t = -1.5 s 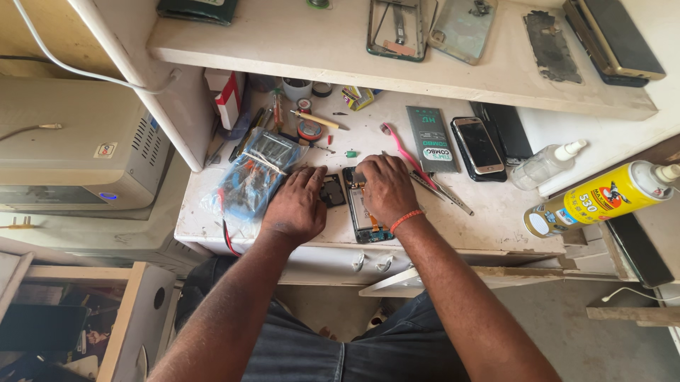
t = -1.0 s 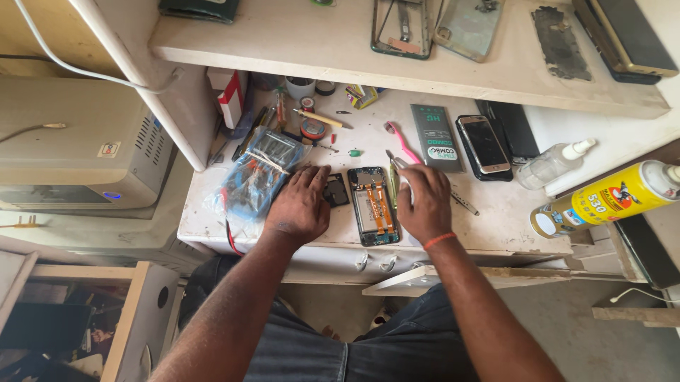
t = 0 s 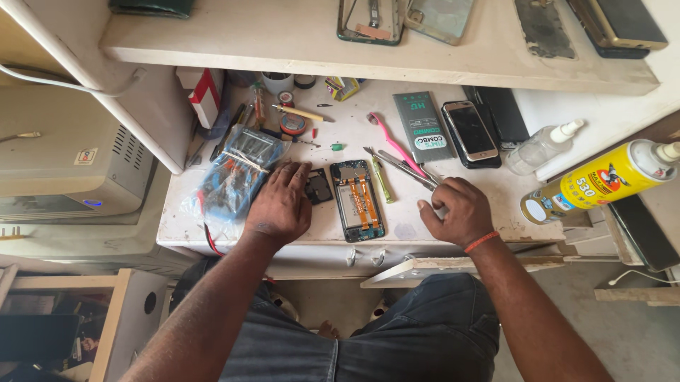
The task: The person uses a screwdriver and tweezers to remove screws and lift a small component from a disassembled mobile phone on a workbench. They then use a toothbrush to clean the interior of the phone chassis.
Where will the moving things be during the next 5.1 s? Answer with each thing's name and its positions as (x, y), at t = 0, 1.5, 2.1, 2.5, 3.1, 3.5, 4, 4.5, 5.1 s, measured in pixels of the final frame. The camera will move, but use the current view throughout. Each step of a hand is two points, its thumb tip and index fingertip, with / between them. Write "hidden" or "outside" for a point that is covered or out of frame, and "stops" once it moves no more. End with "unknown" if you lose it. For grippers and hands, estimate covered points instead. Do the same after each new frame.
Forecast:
opened phone with orange flex cables: (357, 201) (359, 229) stops
left hand: (302, 197)/(305, 163) (359, 281)/(353, 240) (376, 268)/(366, 221) (370, 287)/(369, 228) (352, 282)/(349, 207) (353, 280)/(360, 225) stops
right hand: (422, 202)/(441, 209) (432, 178)/(441, 192) (430, 177)/(439, 191) (431, 177)/(440, 191) (414, 187)/(422, 195) (384, 200)/(388, 185) (395, 196)/(399, 193) stops

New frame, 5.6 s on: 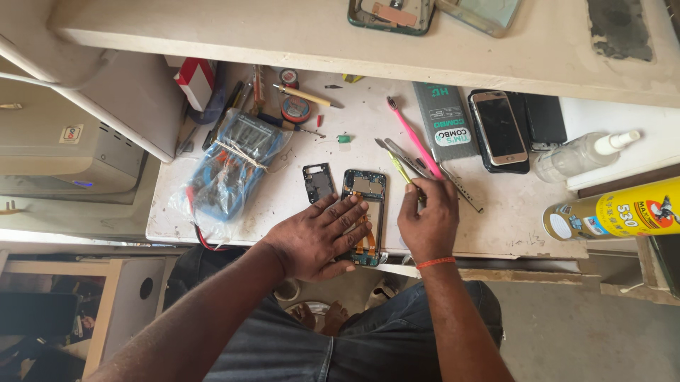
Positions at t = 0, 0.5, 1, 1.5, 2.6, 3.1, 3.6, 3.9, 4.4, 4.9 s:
yellow-green screwdriver: (405, 175) (442, 188) (413, 186) (409, 185) (401, 184) (394, 180) stops
right hand: (411, 187)/(414, 185) (442, 188)/(450, 182) (414, 185)/(422, 170) (408, 183)/(414, 170) (399, 184)/(408, 153) (392, 179)/(391, 150) (383, 183)/(390, 151) (390, 181)/(391, 151) (389, 177)/(390, 145) (392, 179)/(397, 142)

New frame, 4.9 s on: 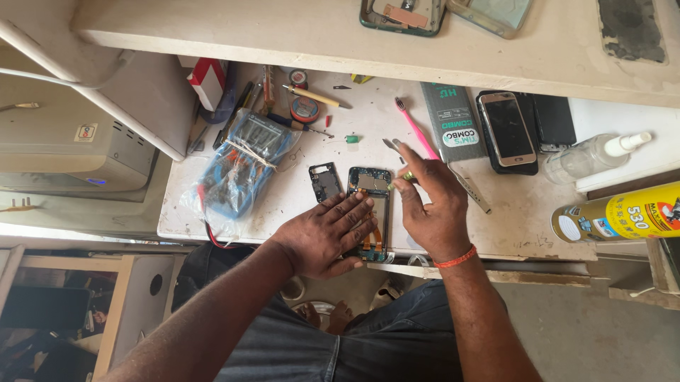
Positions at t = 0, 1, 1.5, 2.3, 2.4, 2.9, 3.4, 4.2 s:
yellow-green screwdriver: (402, 178) (401, 178) (396, 179) (378, 180) (381, 178) hidden hidden hidden
right hand: (399, 180)/(404, 143) (401, 179)/(407, 143) (391, 182)/(396, 153) (381, 187)/(377, 159) (387, 186)/(378, 154) (386, 188)/(381, 153) (377, 188)/(377, 160) (378, 184)/(374, 152)

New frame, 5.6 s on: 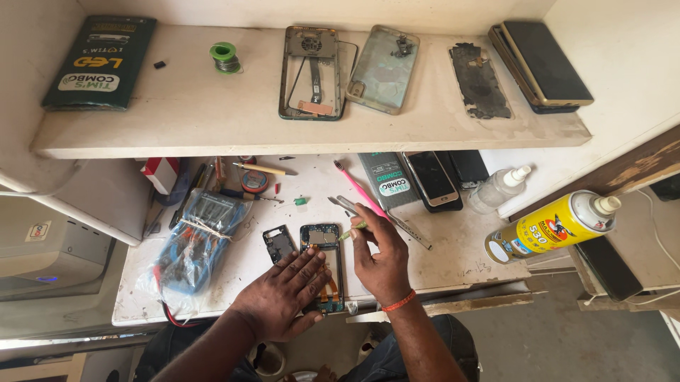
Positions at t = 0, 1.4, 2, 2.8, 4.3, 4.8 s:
yellow-green screwdriver: (353, 230) (362, 235) (374, 233) (360, 249) stops
right hand: (353, 232)/(356, 204) (370, 235)/(378, 219) (382, 236)/(391, 228) (326, 248)/(320, 241) (340, 178)/(315, 191) (330, 177)/(306, 191)

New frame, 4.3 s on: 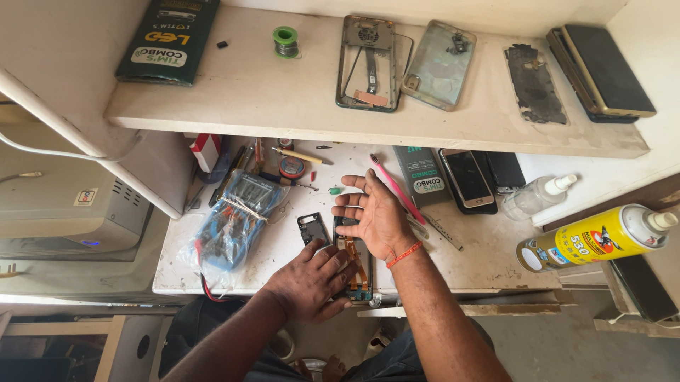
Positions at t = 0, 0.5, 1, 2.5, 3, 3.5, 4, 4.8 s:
flat silver metal pry tool: hidden hidden hidden hidden (436, 212) (445, 233) (452, 214) (380, 220)
right hand: (373, 172)/(345, 183) (362, 170)/(335, 181) (383, 172)/(345, 184) (379, 193)/(379, 191) (450, 192)/(452, 187) (463, 224)/(462, 204) (433, 223)/(429, 219) (356, 221)/(369, 221)

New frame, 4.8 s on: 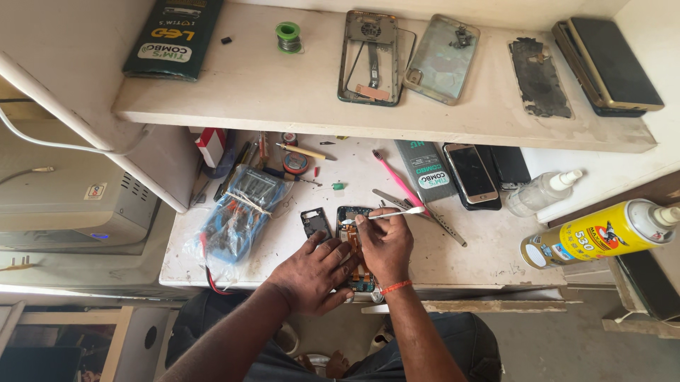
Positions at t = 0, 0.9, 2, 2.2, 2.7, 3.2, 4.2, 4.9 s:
flat silver metal pry tool: (384, 215) (379, 211) (380, 208) (377, 208) (377, 208) (376, 207) (372, 205) (367, 197)
right hand: (360, 217)/(372, 217) (355, 214)/(369, 212) (358, 212)/(370, 209) (356, 213)/(369, 210) (356, 213)/(367, 210) (353, 211)/(364, 209) (351, 210)/(363, 206) (349, 207)/(359, 203)

